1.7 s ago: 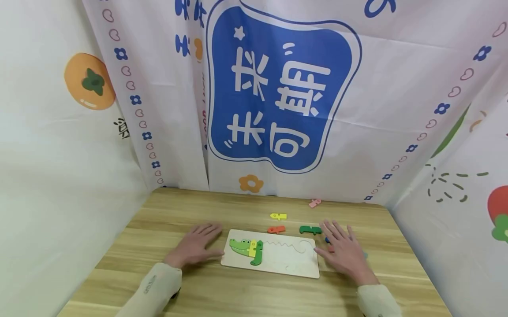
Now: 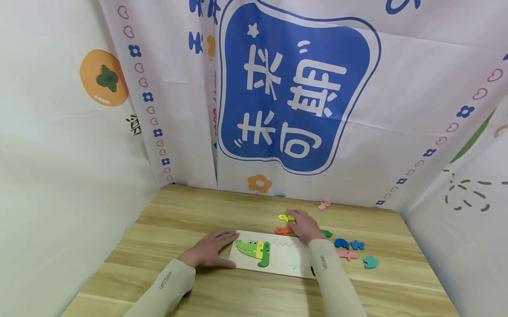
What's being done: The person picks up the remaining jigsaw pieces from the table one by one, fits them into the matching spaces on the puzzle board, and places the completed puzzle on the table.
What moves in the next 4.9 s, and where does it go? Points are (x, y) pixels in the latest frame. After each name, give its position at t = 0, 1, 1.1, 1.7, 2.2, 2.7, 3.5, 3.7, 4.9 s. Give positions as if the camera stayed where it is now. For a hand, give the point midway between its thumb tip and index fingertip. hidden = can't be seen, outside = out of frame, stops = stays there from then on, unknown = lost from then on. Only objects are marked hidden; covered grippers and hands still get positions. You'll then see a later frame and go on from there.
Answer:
yellow puzzle piece: (286, 217) (292, 213) (293, 211) (295, 208) (293, 209) (294, 209) (291, 217) (290, 222) (273, 249)
right hand: (279, 216) (287, 216) (288, 214) (286, 207) (284, 209) (286, 209) (285, 214) (284, 217) (266, 245)

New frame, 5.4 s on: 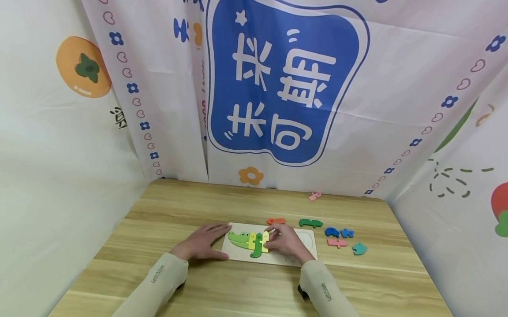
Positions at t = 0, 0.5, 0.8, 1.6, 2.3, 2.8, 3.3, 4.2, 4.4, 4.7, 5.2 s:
orange puzzle piece: (276, 221) (276, 221) (276, 221) (276, 221) (276, 221) (276, 221) (276, 221) (276, 221) (279, 219) (282, 219) (286, 212)
right hand: (258, 239) (257, 240) (257, 239) (257, 240) (275, 241) (291, 247) (284, 231) (272, 221) (273, 220) (276, 219) (280, 217)

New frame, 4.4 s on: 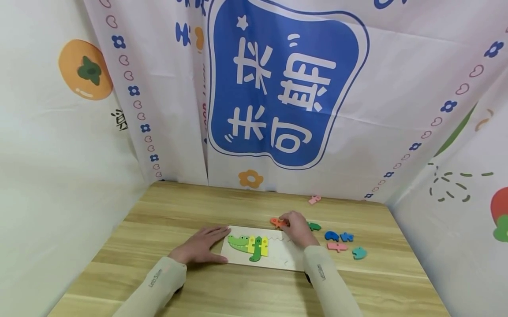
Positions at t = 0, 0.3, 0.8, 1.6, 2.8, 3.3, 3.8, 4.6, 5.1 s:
orange puzzle piece: (279, 222) (282, 222) (286, 214) (290, 215) (280, 231) (272, 241) (271, 245) stops
right hand: (273, 222) (275, 222) (280, 220) (282, 214) (271, 226) (264, 237) (263, 242) stops

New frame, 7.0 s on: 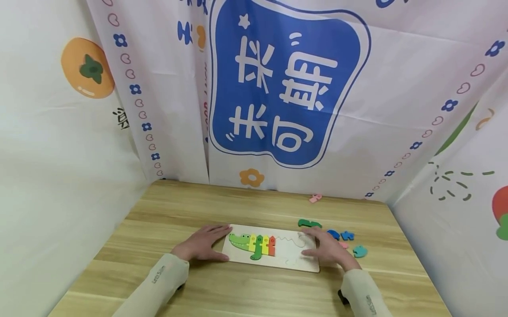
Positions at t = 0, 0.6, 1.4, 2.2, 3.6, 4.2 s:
light pink puzzle piece: (316, 198) (315, 199) (309, 210) (308, 211) (307, 206) (302, 207)
right hand: (295, 239) (303, 203) (300, 210) (299, 211) (299, 206) (293, 207)

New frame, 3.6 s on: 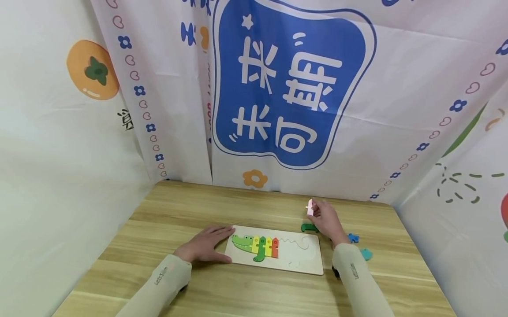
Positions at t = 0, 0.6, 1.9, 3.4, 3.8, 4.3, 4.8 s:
light pink puzzle piece: (310, 208) (305, 209) (288, 235) (283, 247) stops
right hand: (303, 208) (297, 208) (278, 235) (272, 248) stops

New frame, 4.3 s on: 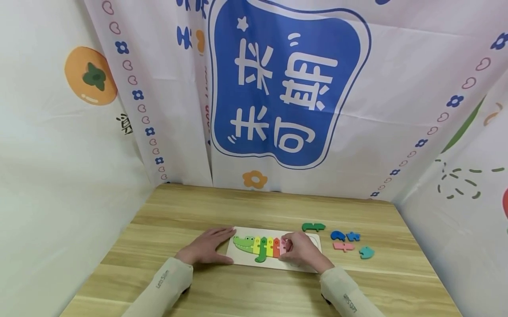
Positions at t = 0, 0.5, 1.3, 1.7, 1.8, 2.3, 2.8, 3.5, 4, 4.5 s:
salmon pink puzzle piece: (344, 247) (344, 247) (344, 247) (344, 247) (344, 247) (344, 247) (340, 247) (332, 248) (333, 246) (331, 242)
right hand: (273, 248) (273, 248) (292, 248) (301, 252) (300, 252) (316, 244) (331, 250) (325, 245) (323, 246) (317, 242)

